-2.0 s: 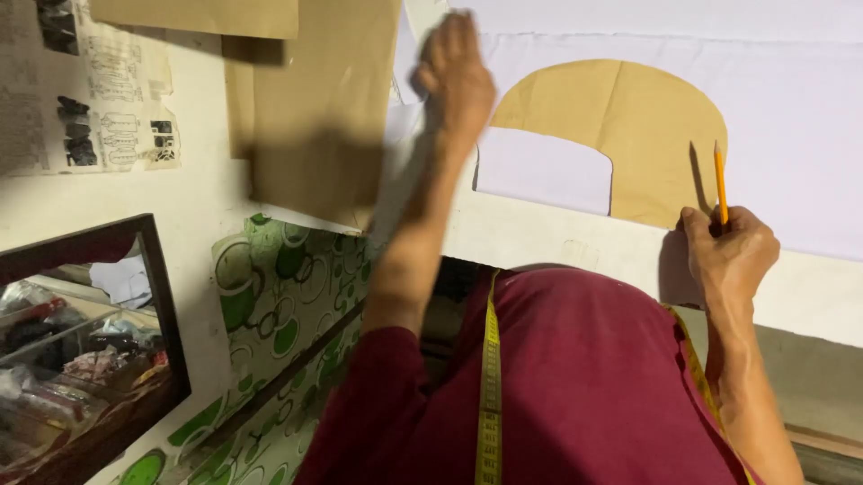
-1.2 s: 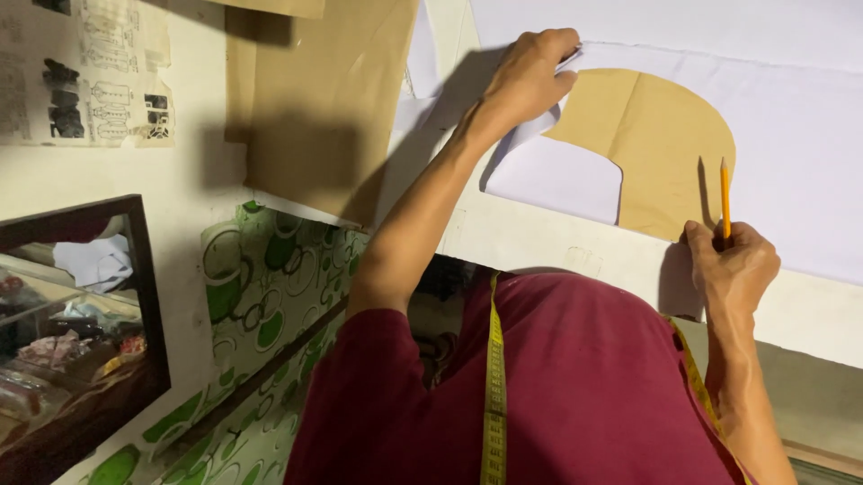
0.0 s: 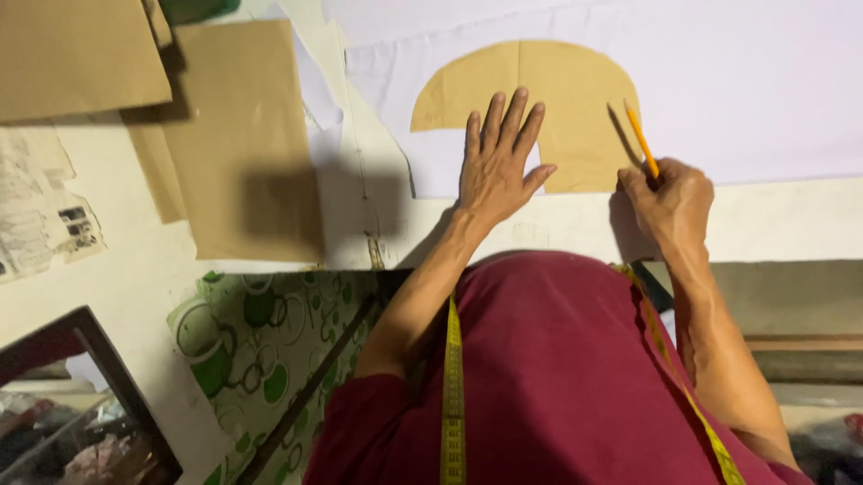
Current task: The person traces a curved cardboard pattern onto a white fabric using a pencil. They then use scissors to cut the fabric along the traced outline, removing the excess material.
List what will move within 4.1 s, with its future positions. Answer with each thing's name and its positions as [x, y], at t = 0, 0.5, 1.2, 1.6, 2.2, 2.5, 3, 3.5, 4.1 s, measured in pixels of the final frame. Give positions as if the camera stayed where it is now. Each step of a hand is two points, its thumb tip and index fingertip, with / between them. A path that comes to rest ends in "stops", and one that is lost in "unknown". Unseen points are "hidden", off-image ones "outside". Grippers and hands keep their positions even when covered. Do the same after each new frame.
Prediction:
yellow pencil: [642, 140] [643, 143] [686, 128] outside outside outside outside outside outside
white fabric: [688, 67] [688, 67] [688, 67] [702, 77] [701, 41] [692, 43] [678, 42] [665, 38] [672, 32]
left hand: [554, 166]/[540, 106] [553, 164]/[538, 106] [555, 166]/[540, 108] [418, 170]/[390, 150] [458, 41]/outside [463, 42]/outside [425, 50]/[391, 5] [414, 53]/[387, 6] [427, 42]/outside
right hand: [627, 171]/[637, 190] [626, 172]/[642, 196] [658, 156]/[669, 169] outside outside outside outside outside outside

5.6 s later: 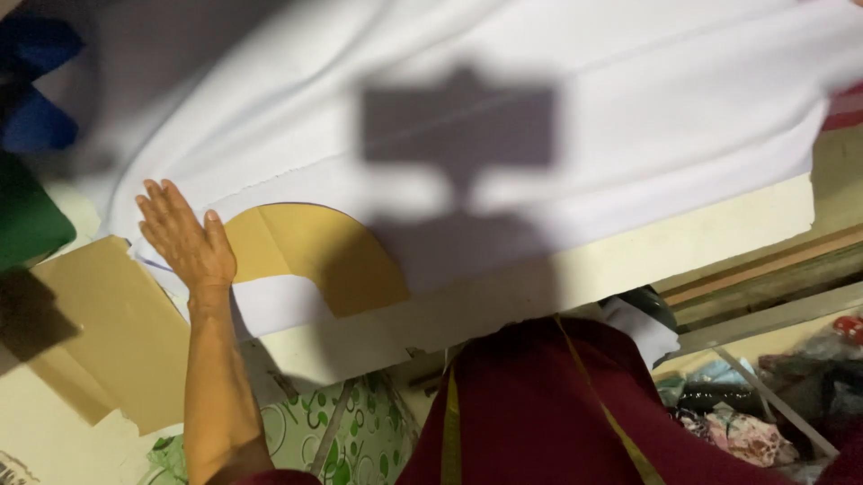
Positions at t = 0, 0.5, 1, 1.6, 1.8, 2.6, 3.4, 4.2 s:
yellow pencil: hidden hidden hidden [819, 144] [798, 152] [744, 185] [808, 151] [631, 146]
white fabric: [452, 128] [450, 125] [465, 128] [505, 105] [542, 93] [572, 78] [570, 80] [476, 142]
left hand: [210, 213]/[165, 184] [201, 209]/[156, 181] [186, 219]/[143, 192] [649, 56]/[669, 21] [769, 30]/outside outside/[824, 4] outside [469, 275]/[449, 245]

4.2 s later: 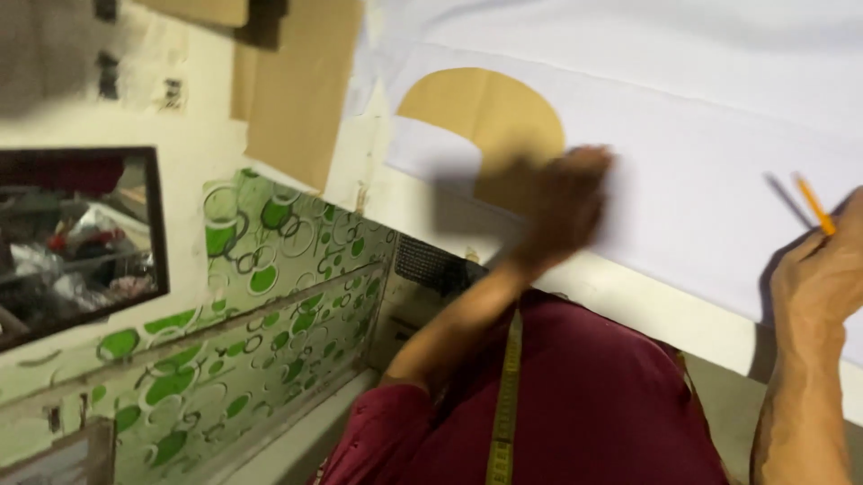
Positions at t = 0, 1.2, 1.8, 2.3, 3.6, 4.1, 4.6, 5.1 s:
yellow pencil: [814, 205] hidden [503, 179] [505, 182] [483, 176] [484, 170] [586, 176] [557, 182]
curved brown cardboard pattern: [492, 119] [492, 119] [492, 119] [492, 119] [492, 119] [492, 119] [492, 119] [499, 137]
white fabric: [688, 115] [510, 100] [483, 78] [480, 81] [505, 86] [495, 157] stops
left hand: [601, 193]/[610, 158] [407, 59]/[418, 64] [400, 68]/[396, 64] [399, 44]/[377, 50] [433, 16]/[428, 6] [395, 91]/[398, 87] [465, 153]/[453, 107] [464, 153]/[455, 110]

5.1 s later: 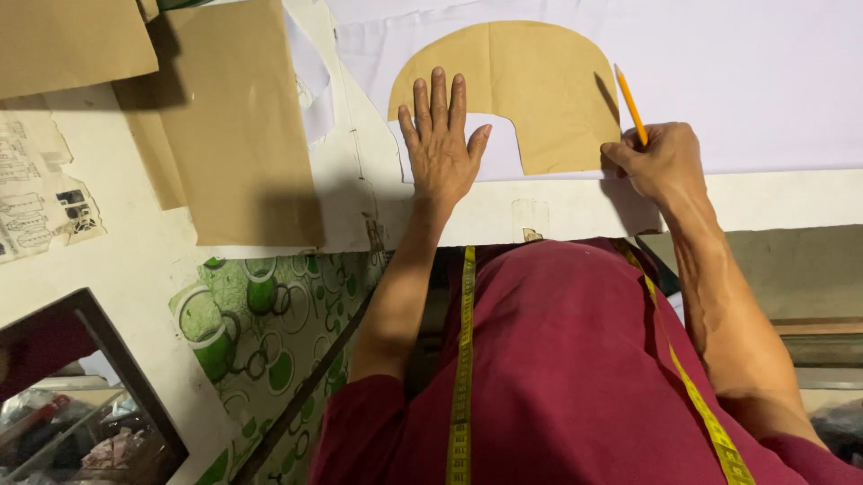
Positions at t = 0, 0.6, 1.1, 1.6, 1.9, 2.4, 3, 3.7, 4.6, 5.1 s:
yellow pencil: [631, 106] [622, 123] [616, 129] [615, 128] [614, 129] [615, 131] [617, 129] [534, 97] [514, 88] [512, 89]
white fabric: [701, 67] [701, 67] [701, 67] [701, 67] [701, 67] [701, 67] [701, 67] [701, 67] [529, 76] [549, 60]
left hand: [489, 124]/[459, 78] [545, 147]/[522, 97] [543, 152]/[529, 105] [540, 154]/[530, 109] [542, 157]/[531, 109] [539, 158]/[533, 114] [548, 163]/[532, 113] [538, 170]/[528, 128] [430, 169]/[424, 159] [420, 171]/[396, 142]
right hand: [609, 147]/[620, 167] [610, 158]/[617, 171] [611, 163]/[619, 178] [610, 160]/[623, 173] [612, 161]/[620, 172] [612, 161]/[622, 171] [614, 161]/[624, 173] [545, 116]/[531, 91] [517, 122]/[519, 76] [515, 123]/[519, 78]

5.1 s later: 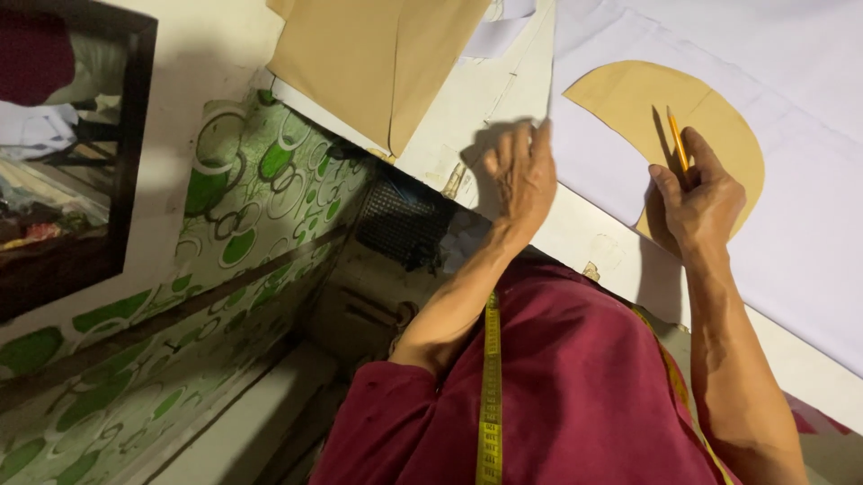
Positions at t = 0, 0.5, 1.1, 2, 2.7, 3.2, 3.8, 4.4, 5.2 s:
yellow pencil: [678, 141] [692, 141] [754, 226] [750, 230] [752, 235] [750, 235] [670, 193] [659, 195] [662, 196]
curved brown cardboard pattern: [681, 133] [681, 133] [678, 156] [675, 158] [682, 163] [681, 162] [686, 151] stops
white fabric: [796, 141] [847, 244] [847, 244] [847, 244] [847, 244] [847, 244] [847, 244] [842, 202] [843, 201]
left hand: [544, 153]/[555, 113] [648, 209]/[659, 126] [644, 224]/[665, 131] [641, 223]/[670, 133] [643, 225]/[674, 142] [642, 225]/[672, 140] [643, 224]/[670, 138] [558, 150]/[537, 126] [623, 215]/[638, 212]
right hand: [659, 171]/[689, 136] [674, 169]/[695, 136] [719, 250]/[726, 268] [715, 257]/[721, 270] [716, 261]/[723, 272] [719, 259]/[726, 269] [665, 213]/[677, 201] [634, 227]/[677, 196] [635, 228]/[679, 197]

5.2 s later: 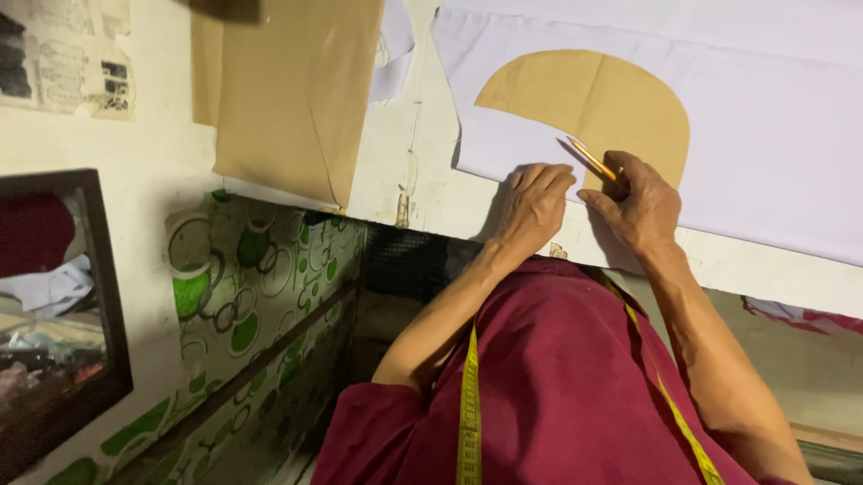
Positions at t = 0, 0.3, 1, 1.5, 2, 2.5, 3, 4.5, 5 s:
yellow pencil: [595, 162] [595, 161] [592, 160] [596, 161] [594, 162] [595, 159] [600, 161] [663, 175] [664, 174]
white fabric: [748, 108] [748, 108] [748, 108] [714, 93] [697, 88] [753, 132] stops
left hand: [562, 192]/[574, 184] [564, 199]/[575, 188] [560, 198]/[572, 185] [474, 149]/[460, 157] [477, 154]/[488, 150] [517, 151]/[526, 134] [586, 194]/[587, 177] [588, 197]/[605, 175] [588, 190]/[604, 174]
right hand: [582, 199]/[610, 157] [582, 199]/[609, 158] [581, 198]/[612, 157] [584, 196]/[616, 161] [582, 198]/[610, 162] [581, 195]/[612, 159] [593, 198]/[612, 153] [657, 204]/[672, 218] [661, 204]/[672, 213]

